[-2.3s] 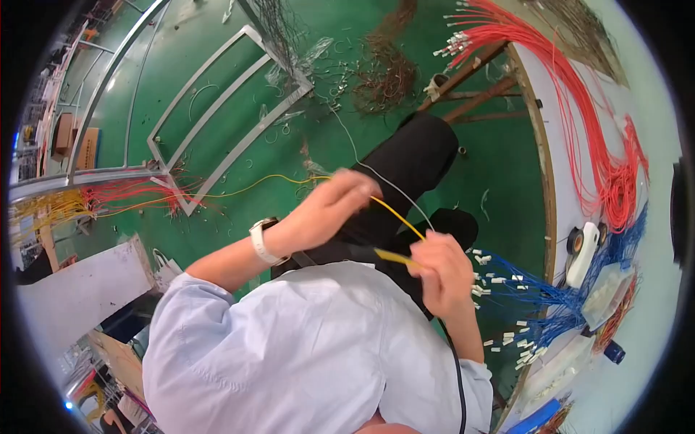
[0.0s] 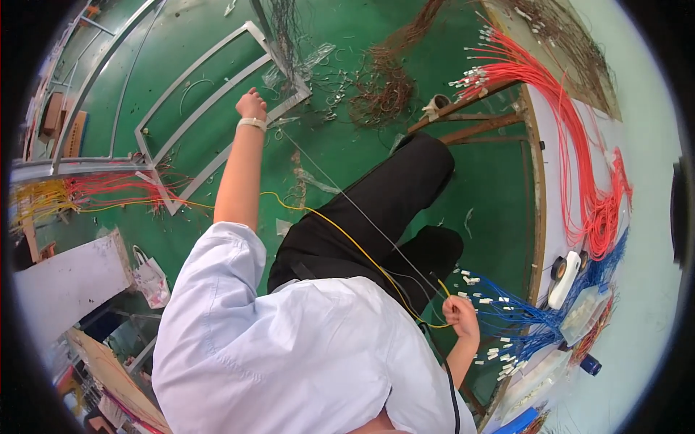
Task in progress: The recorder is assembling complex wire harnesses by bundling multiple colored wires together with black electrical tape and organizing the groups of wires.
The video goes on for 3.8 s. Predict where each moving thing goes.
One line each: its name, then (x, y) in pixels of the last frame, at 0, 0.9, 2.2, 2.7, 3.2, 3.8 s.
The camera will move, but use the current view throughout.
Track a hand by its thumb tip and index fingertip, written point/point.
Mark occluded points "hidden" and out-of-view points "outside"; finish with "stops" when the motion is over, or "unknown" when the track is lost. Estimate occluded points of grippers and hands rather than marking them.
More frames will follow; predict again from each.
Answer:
yellow and red wire lead: (337, 226) (284, 181) (341, 176) (318, 154) (292, 219) (192, 160)
gray wire: (353, 204) (376, 227) hidden (444, 153) (442, 217) hidden
left hand: (254, 95)/(258, 93) (374, 209)/(371, 176) (238, 125)/(239, 132) (316, 170)/(339, 142) (134, 177)/(134, 175) (318, 170)/(323, 163)
right hand: (453, 294)/(452, 303) (385, 176)/(386, 192) (499, 213)/(490, 206) (453, 177)/(456, 195) (449, 225)/(447, 233) (255, 173)/(278, 190)

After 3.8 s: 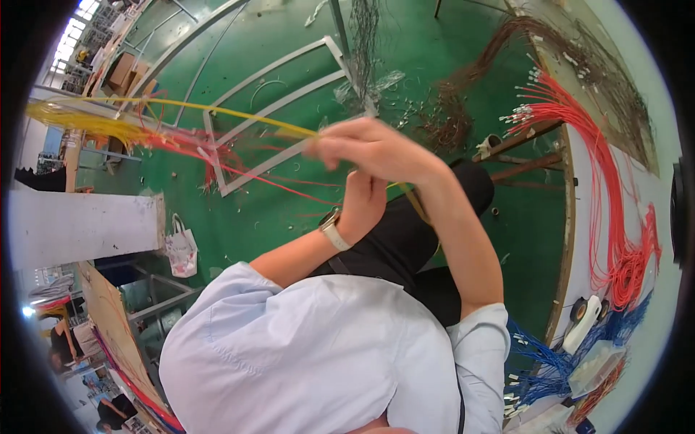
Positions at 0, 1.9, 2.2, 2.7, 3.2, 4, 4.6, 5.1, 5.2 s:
yellow and red wire lead: (282, 126) (488, 283) (472, 262) (511, 262) (510, 265) (498, 374) (526, 322) (514, 298) (510, 296)
gray wire: hidden hidden hidden hidden hidden hidden (535, 260) (522, 238) (524, 238)
white plastic connector housing: hidden hidden hidden hidden hidden hidden (517, 316) (509, 269) (509, 270)
left hand: (382, 167)/(388, 162) (478, 273)/(474, 281) (502, 196)/(503, 205) (522, 229)/(517, 239) (517, 236)/(512, 246) (516, 173)/(519, 194) (525, 306)/(525, 294) (520, 242)/(513, 275) (521, 245)/(512, 276)
right hand: (336, 145)/(350, 166) (458, 300)/(453, 297) (432, 315)/(426, 317) (453, 289)/(475, 270) (517, 288)/(517, 285) outside (510, 324)/(518, 323) (517, 312)/(509, 313) (512, 309)/(506, 311)

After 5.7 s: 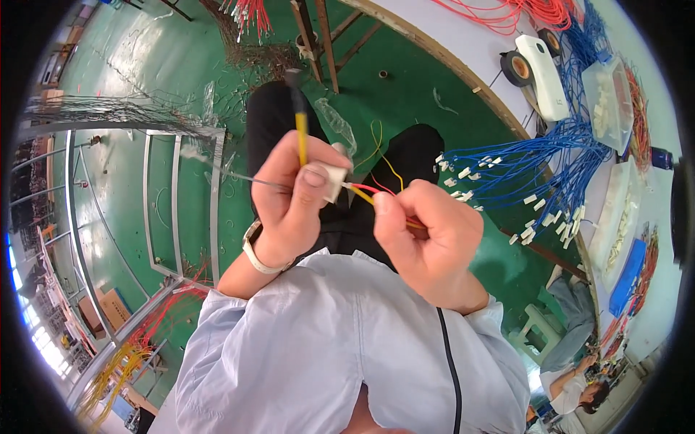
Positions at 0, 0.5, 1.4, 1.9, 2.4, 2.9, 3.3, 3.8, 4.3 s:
yellow and red wire lead: (364, 192) (335, 207) (262, 170) (213, 169) (212, 165) (171, 188) (206, 207) (190, 248) (259, 169)
gray wire: (244, 178) (274, 132) (198, 153) (163, 178) (175, 177) hidden hidden hidden (192, 166)
white plastic connector housing: (329, 181) (316, 195) hidden hidden (196, 191) hidden hidden hidden hidden
brown wire with white terminal: hidden hidden hidden hidden hidden (98, 115) (84, 159) outside (266, 114)
left hand: (312, 165)/(336, 161) (299, 150)/(330, 194) (238, 151)/(252, 161) (186, 165)/(196, 174) (214, 191)/(201, 180) (121, 209)/(132, 180) (137, 271)/(140, 255) (108, 338)/(110, 337) (232, 118)/(237, 124)
right hand: (379, 198)/(398, 219) (339, 218)/(354, 205) (278, 170)/(286, 163) outside outside (120, 306)/(115, 290) (133, 369)/(98, 341) outside (264, 115)/(270, 127)

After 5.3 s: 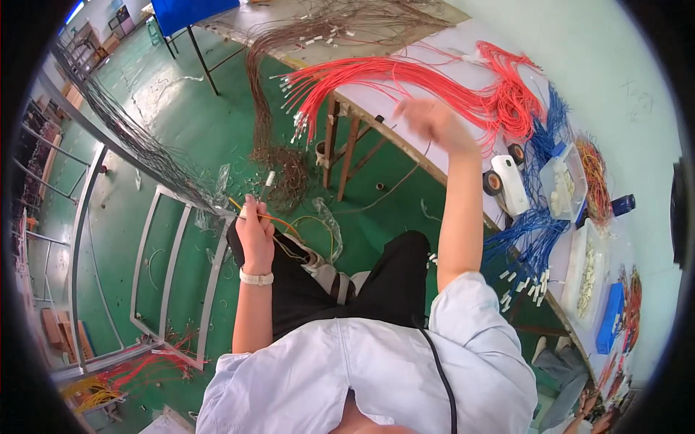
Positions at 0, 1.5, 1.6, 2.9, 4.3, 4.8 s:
yellow and red wire lead: (288, 226) (327, 227) (328, 227) (330, 228) (277, 255) (287, 260)
gray wire: hidden hidden hidden (277, 248) (253, 228) (269, 241)
white plastic connector housing: (247, 212) (305, 217) (306, 217) (310, 229) (227, 235) (240, 245)
brown wire with white terminal: (391, 191) (332, 224) (331, 225) (327, 191) (290, 280) (291, 272)
left hand: (247, 196)/(260, 208) (288, 198)/(341, 191) (288, 199)/(343, 192) (296, 232)/(326, 186) (240, 238)/(251, 225) (260, 242)/(272, 233)
right hand: (408, 111)/(400, 119) (350, 234)/(353, 227) (348, 232)/(350, 226) (338, 235)/(348, 249) (338, 248)/(333, 234) (323, 203)/(316, 184)

